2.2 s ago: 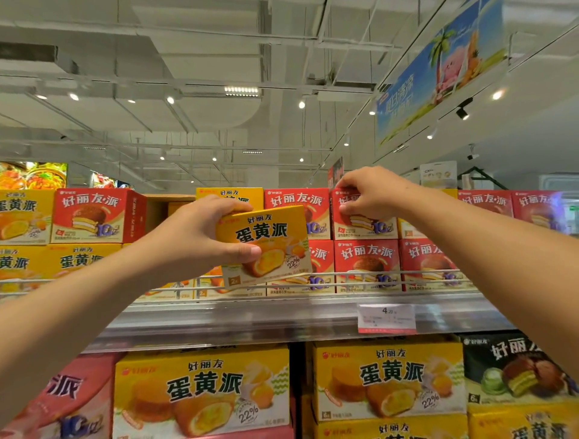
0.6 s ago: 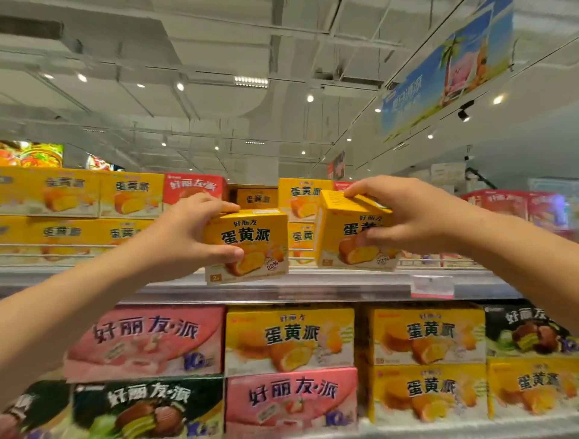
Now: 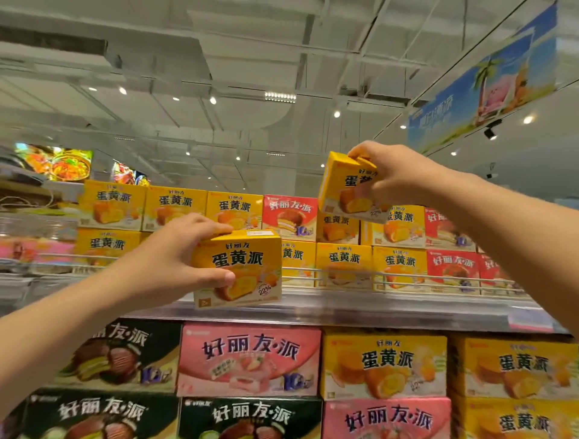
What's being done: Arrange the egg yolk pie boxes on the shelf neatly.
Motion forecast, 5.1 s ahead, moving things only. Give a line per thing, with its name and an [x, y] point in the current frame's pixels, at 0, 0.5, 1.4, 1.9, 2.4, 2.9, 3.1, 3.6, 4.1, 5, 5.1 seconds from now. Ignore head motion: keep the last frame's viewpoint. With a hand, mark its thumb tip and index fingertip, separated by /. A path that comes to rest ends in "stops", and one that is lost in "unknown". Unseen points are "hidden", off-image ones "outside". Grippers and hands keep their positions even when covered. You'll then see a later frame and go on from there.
small yellow egg yolk pie box: [238, 269] [223, 254] [231, 247] [231, 249] [232, 256] [218, 272] [206, 268] [225, 269] [286, 181] [288, 202] [288, 209]
small yellow egg yolk pie box: [356, 188] [350, 184] [341, 188] [342, 221] stops
small red chocolate pie box: [290, 218] [290, 218] [290, 218] [290, 218] [285, 217] [286, 213] [285, 212] [337, 275] [372, 286] [358, 278] [356, 277]
left hand: [236, 278]/[239, 224] [219, 259]/[222, 213] [226, 250]/[230, 210] [228, 253]/[233, 212] [228, 262]/[233, 223] [213, 278]/[222, 235] [199, 275]/[212, 228] [222, 277]/[233, 230] [282, 182]/[282, 164] [287, 204]/[282, 193] [288, 212]/[282, 198]
right hand: [352, 194]/[346, 157] [344, 188]/[337, 157] [337, 186]/[328, 162] [335, 219]/[329, 211] [284, 222]/[283, 192] [285, 218]/[282, 183] [288, 218]/[283, 179] [339, 282]/[333, 233] [376, 294]/[363, 241] [361, 285]/[349, 239] [358, 283]/[347, 238]

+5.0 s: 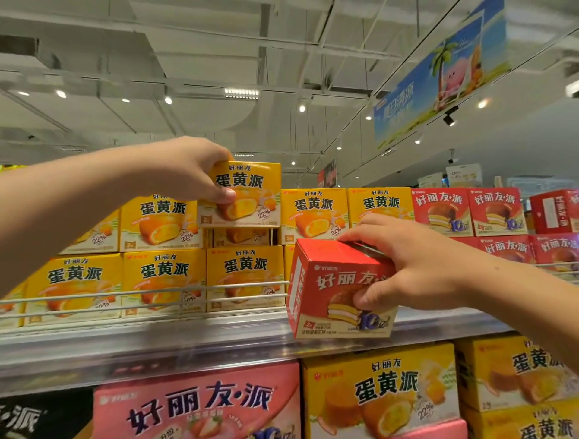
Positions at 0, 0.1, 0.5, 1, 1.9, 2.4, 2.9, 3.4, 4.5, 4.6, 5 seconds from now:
small yellow egg yolk pie box: [240, 195] [241, 205] [243, 217] stops
small red chocolate pie box: [343, 291] [339, 289] [340, 295] [373, 298] outside outside [576, 174] [559, 208] [549, 212] stops
left hand: [239, 197]/[232, 183] [242, 208]/[233, 192] [241, 220]/[244, 186] [341, 224]/[336, 179] outside [533, 205]/[509, 169] [510, 215]/[478, 183] [520, 214]/[478, 184] [529, 295]/[490, 264] [530, 294]/[493, 264] [536, 294]/[499, 264]
right hand: [348, 300]/[325, 237] [344, 298]/[322, 235] [344, 304]/[325, 239] [382, 311]/[358, 243] outside outside [572, 169]/[551, 139] [546, 196]/[527, 190] [569, 304]/[547, 269] [563, 305]/[542, 273] [565, 306]/[542, 282]

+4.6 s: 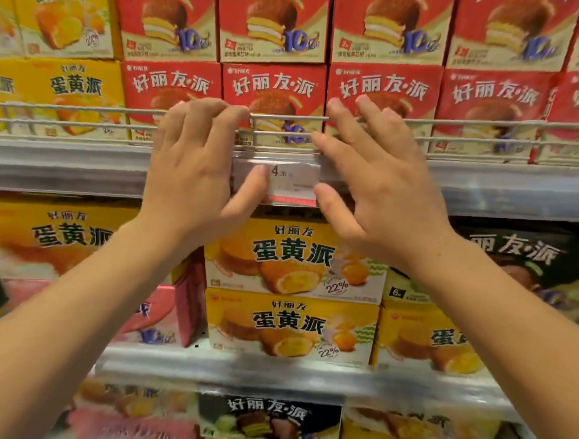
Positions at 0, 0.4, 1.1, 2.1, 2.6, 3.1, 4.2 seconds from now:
dark green matcha pie box: [507, 264] [507, 264] [486, 272] [524, 276] outside outside outside
left hand: [261, 159]/[234, 112] [261, 159]/[238, 110] [369, 316]/[379, 250] [367, 288]/[355, 216] [350, 420]/[318, 337] outside outside
right hand: [319, 184]/[320, 133] [319, 186]/[316, 149] [472, 288]/[503, 223] [532, 296]/[529, 244] [462, 437]/[427, 350] outside/[71, 382] outside

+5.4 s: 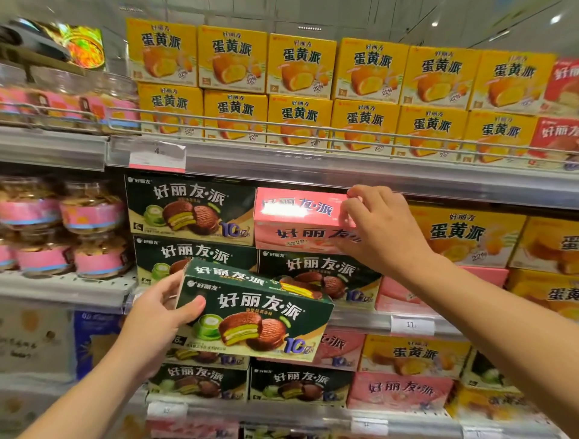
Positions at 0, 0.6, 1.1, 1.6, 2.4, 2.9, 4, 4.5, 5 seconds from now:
dark green matcha pie box: [253, 312] [257, 324] [228, 301] [295, 235] [323, 228] [321, 223] stops
pink strawberry pie box: [308, 220] [316, 239] [355, 314] [386, 377] [421, 366] [432, 366] [478, 331] [485, 330] [474, 327]
large yellow egg yolk pie box: [461, 235] [461, 235] [461, 235] [461, 235] [461, 235] [461, 235] [461, 235] [461, 235] [444, 231]
left hand: [205, 301]/[200, 272] [208, 312]/[203, 283] [195, 291]/[189, 259] [240, 220]/[238, 208] [289, 220]/[254, 187] [299, 254]/[304, 200] [420, 327]/[405, 280] [454, 337]/[423, 295] [446, 336]/[419, 291]
right hand: [337, 243]/[347, 218] [326, 256]/[323, 215] [366, 329]/[351, 264] [418, 397]/[386, 303] [448, 382]/[411, 296] [461, 385]/[425, 302] [495, 341]/[463, 283] [521, 271]/[493, 207] [505, 256]/[510, 231]

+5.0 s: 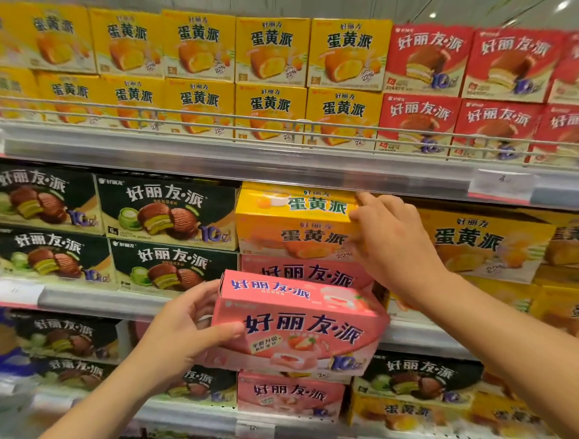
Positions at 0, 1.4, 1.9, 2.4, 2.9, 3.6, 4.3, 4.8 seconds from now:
pink strawberry pie box: [297, 326] [298, 265] [297, 230] [314, 229] [311, 225] [307, 226] [283, 224] [283, 224]
large yellow egg yolk pie box: [303, 222] [329, 418] [379, 420] [377, 402] [373, 386] [366, 388] [429, 412] outside
left hand: [242, 334]/[238, 285] [236, 272]/[240, 250] [261, 223]/[259, 206] [281, 228]/[269, 187] [287, 258]/[296, 205] [267, 250]/[278, 193] [383, 279]/[402, 243] [483, 253]/[448, 210]
right hand: [355, 249]/[358, 221] outside/[373, 329] outside/[411, 330] outside/[402, 323] [452, 418]/[404, 315] [428, 421]/[392, 318] outside/[458, 338] outside

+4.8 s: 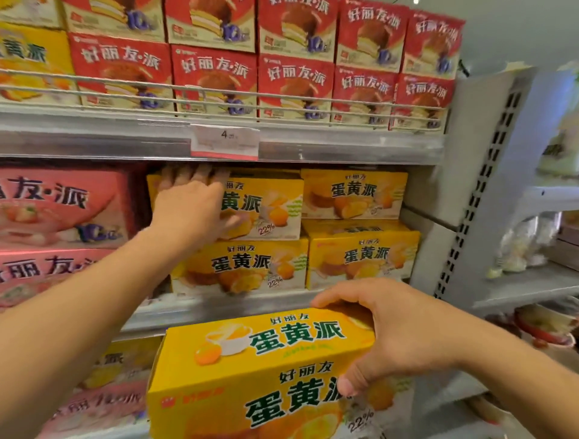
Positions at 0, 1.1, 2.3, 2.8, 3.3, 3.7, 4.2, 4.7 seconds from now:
large yellow egg yolk pie box: [280, 385] [347, 336] [389, 192] [384, 199] [369, 205] stops
left hand: [248, 216]/[221, 176] [298, 211]/[308, 212] [359, 205]/[380, 174] [357, 200]/[365, 178] [342, 227]/[352, 175] [349, 230]/[352, 178] [350, 236]/[352, 175] [356, 236]/[359, 167]
right hand: [334, 396]/[303, 311] [391, 347]/[359, 272] [424, 212]/[422, 171] [413, 204]/[411, 180] [389, 209]/[393, 169] [381, 226]/[397, 169] [381, 231]/[402, 165] [389, 240]/[391, 173]

